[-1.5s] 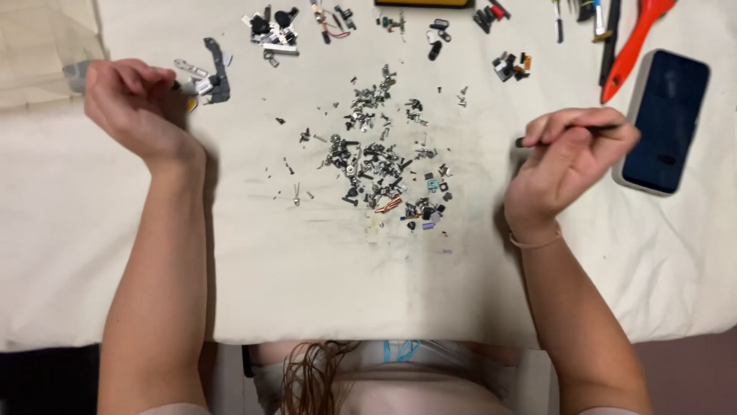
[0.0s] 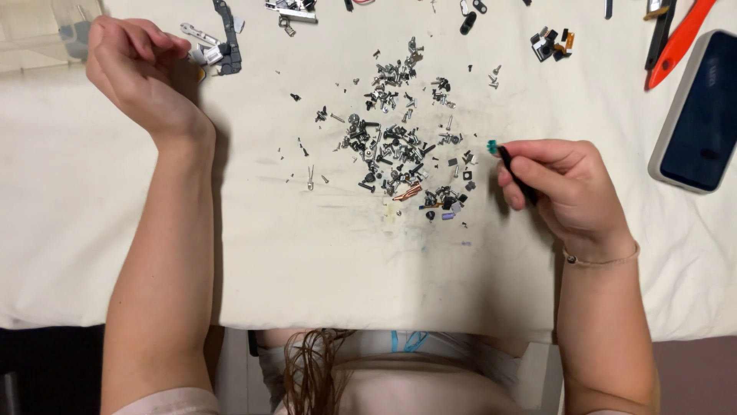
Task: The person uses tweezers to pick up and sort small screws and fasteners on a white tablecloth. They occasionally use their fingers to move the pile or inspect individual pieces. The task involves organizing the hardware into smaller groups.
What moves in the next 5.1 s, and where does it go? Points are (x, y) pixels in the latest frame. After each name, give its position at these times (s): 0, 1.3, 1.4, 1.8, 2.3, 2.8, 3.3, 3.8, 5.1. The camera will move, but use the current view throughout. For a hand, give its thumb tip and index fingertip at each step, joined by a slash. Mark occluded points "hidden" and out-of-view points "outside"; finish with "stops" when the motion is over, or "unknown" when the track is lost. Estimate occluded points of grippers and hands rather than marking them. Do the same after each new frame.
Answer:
black curved tweezers: (516, 176) (582, 83) (581, 82) (572, 82) (279, 41) (224, 51) (522, 155) (507, 189) (515, 179)
small teal component: (492, 148) (561, 53) (562, 52) (554, 47) (257, 31) (196, 50) stops
small black square component: (468, 175) (468, 175) (468, 175) (468, 175) (468, 175) (468, 175) (468, 175) (468, 175) (470, 159)
left hand: (117, 33)/(144, 57) (123, 35)/(147, 58) (124, 35)/(148, 58) (106, 36)/(138, 61) (84, 39)/(118, 73) (89, 40)/(113, 70) (87, 24)/(124, 61) (99, 42)/(112, 73) (99, 34)/(118, 67)
right hand: (514, 164)/(501, 148) (581, 78)/(574, 56) (582, 77)/(575, 55) (570, 77)/(566, 52) (285, 39)/(260, 30) (240, 48)/(211, 38) (505, 148)/(503, 132) (495, 183)/(490, 172) (500, 169)/(495, 165)

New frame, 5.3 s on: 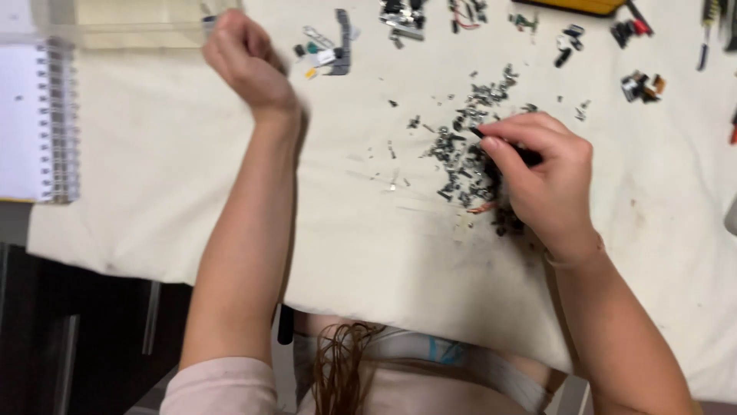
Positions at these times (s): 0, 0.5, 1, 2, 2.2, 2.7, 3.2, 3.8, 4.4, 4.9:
black curved tweezers: (507, 145) (484, 84) (569, 202) (415, 99) (366, 63) (407, 59) (408, 34) (594, 205) (585, 199) (585, 196)
small gray metal plate: (527, 179) (527, 179) (527, 179) (375, 88) (335, 55) (371, 56) hidden hidden hidden hidden
right hand: (486, 136)/(481, 128) (466, 78)/(461, 61) (556, 193)/(552, 183) (401, 95)/(392, 90) (360, 67)/(353, 53) (408, 65)/(388, 43) (413, 41)/(389, 8) (584, 199)/(585, 186) (581, 194)/(578, 182) (583, 190)/(578, 181)

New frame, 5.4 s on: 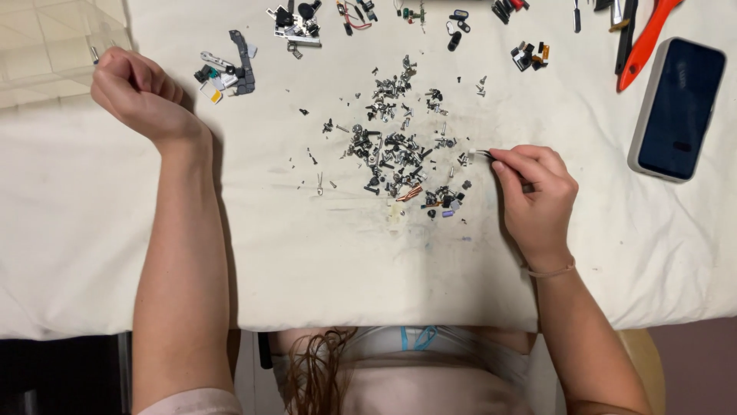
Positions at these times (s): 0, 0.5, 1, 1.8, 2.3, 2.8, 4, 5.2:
black curved tweezers: (502, 164) (247, 76) (529, 124) (513, 164) (479, 167) (439, 161) (410, 159) (500, 138)
copper-colored strip: (410, 194) hidden hidden (420, 166) (426, 163) (382, 153) (378, 147) hidden
left hand: (130, 73)/(140, 96) (122, 76)/(140, 100) (430, 249)/(445, 203) (448, 286)/(467, 203) (418, 237)/(434, 166) (288, 96)/(295, 101) (178, 67)/(233, 105) (185, 66)/(240, 101)
right hand: (500, 161)/(494, 152) (254, 78)/(241, 71) (523, 118)/(517, 104) (503, 164)/(495, 154) (477, 163)/(470, 155) (443, 159)/(430, 152) (411, 152)/(402, 150) (487, 133)/(483, 119)

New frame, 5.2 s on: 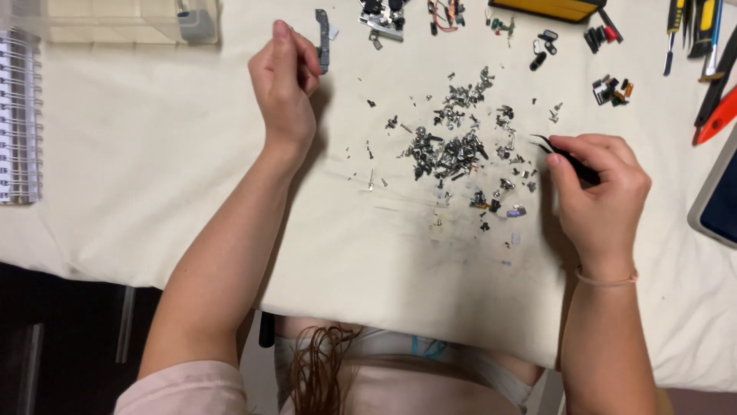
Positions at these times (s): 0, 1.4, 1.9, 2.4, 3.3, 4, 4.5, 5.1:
black curved tweezers: (570, 161) (565, 190) (576, 197) (456, 99) (517, 128) (523, 228) (528, 226) (556, 182)
small dark metal clip: (531, 186) (528, 188) (547, 160) (431, 82) hidden hidden hidden hidden
orange and black flex cable: (484, 204) (484, 204) (484, 204) (484, 204) (484, 204) (484, 204) (484, 204) (510, 182)
left hand: (277, 27)/(317, 74) (274, 23)/(305, 70) (270, 22)/(303, 69) (149, 3)/(214, 34) (176, 3)/(229, 33) (164, 0)/(221, 42) (442, 155)/(441, 133) (503, 188)/(511, 182)
right hand: (557, 153)/(556, 139) (557, 189)/(546, 183) (565, 177)/(560, 165) (450, 96)/(449, 85) (498, 120)/(501, 102) (516, 220)/(514, 207) (504, 221)/(515, 206) (520, 176)/(521, 181)

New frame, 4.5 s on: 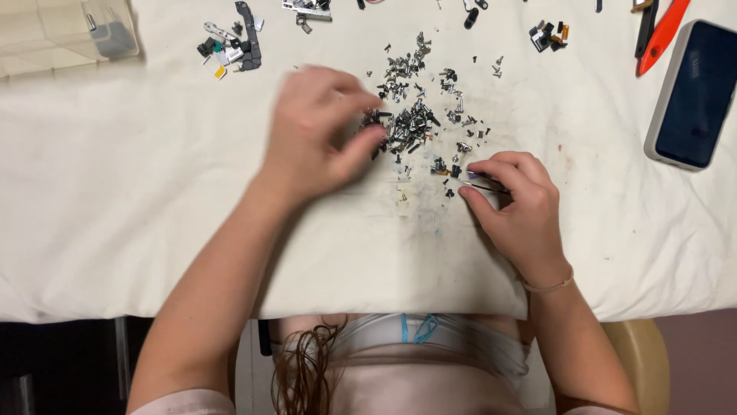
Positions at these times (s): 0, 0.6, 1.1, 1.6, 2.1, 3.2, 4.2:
black curved tweezers: (488, 186) (505, 137) (503, 145) (500, 135) (509, 141) (517, 162) (488, 133)
orange and black flex cable: (444, 171) (463, 145) (459, 146) (466, 139) (465, 139) (463, 133) (458, 126)
left hand: (385, 127)/(380, 106) (454, 151)/(462, 144) (447, 152)/(454, 143) (448, 162)/(455, 142) (452, 147)/(460, 146) (449, 159)/(460, 128) (441, 132)/(442, 127)
right hand: (465, 185)/(472, 168) (471, 137)/(472, 142) (472, 142)/(471, 145) (478, 138)/(473, 147) (478, 136)/(475, 147) (481, 138)/(484, 126) (494, 131)/(474, 126)

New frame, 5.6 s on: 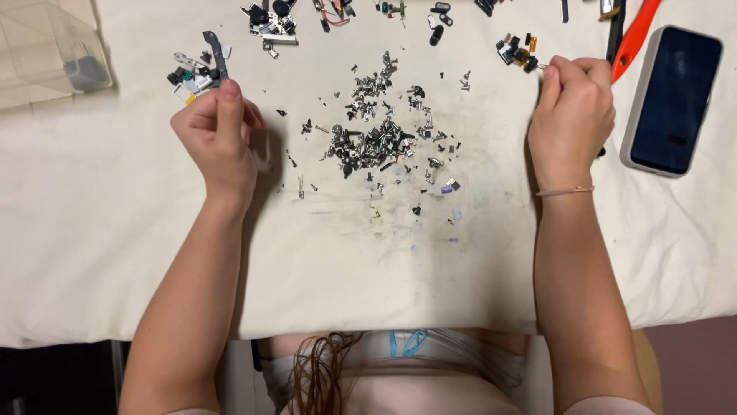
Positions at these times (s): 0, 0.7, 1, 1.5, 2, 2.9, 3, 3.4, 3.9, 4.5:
black curved tweezers: (550, 70) (489, 183) (486, 183) (499, 163) (566, 92) (478, 192) (478, 170) (421, 24) (487, 106) (489, 231)
small black and silver connector: hidden (454, 186) (459, 183) (464, 161) (518, 71) stops
small purple component: (447, 188) (447, 188) (447, 188) (447, 188) (447, 188) (451, 190) (447, 164) (391, 21) (385, 32) hidden
left hand: (230, 84)/(235, 144) (226, 76)/(255, 127) (219, 75)/(250, 129) (217, 74)/(258, 124) (216, 74)/(258, 124) (213, 73)/(261, 120) (216, 73)/(264, 119) (214, 74)/(261, 123) (214, 75)/(265, 123) (205, 71)/(254, 121)
right hand: (555, 71)/(550, 66) (476, 191)/(478, 188) (475, 189)/(479, 186) (482, 165)/(480, 165) (556, 84)/(556, 74) (464, 193)/(464, 187) (459, 167)/(458, 160) (405, 29)/(403, 18) (464, 101)/(463, 87) (475, 223)/(474, 214)

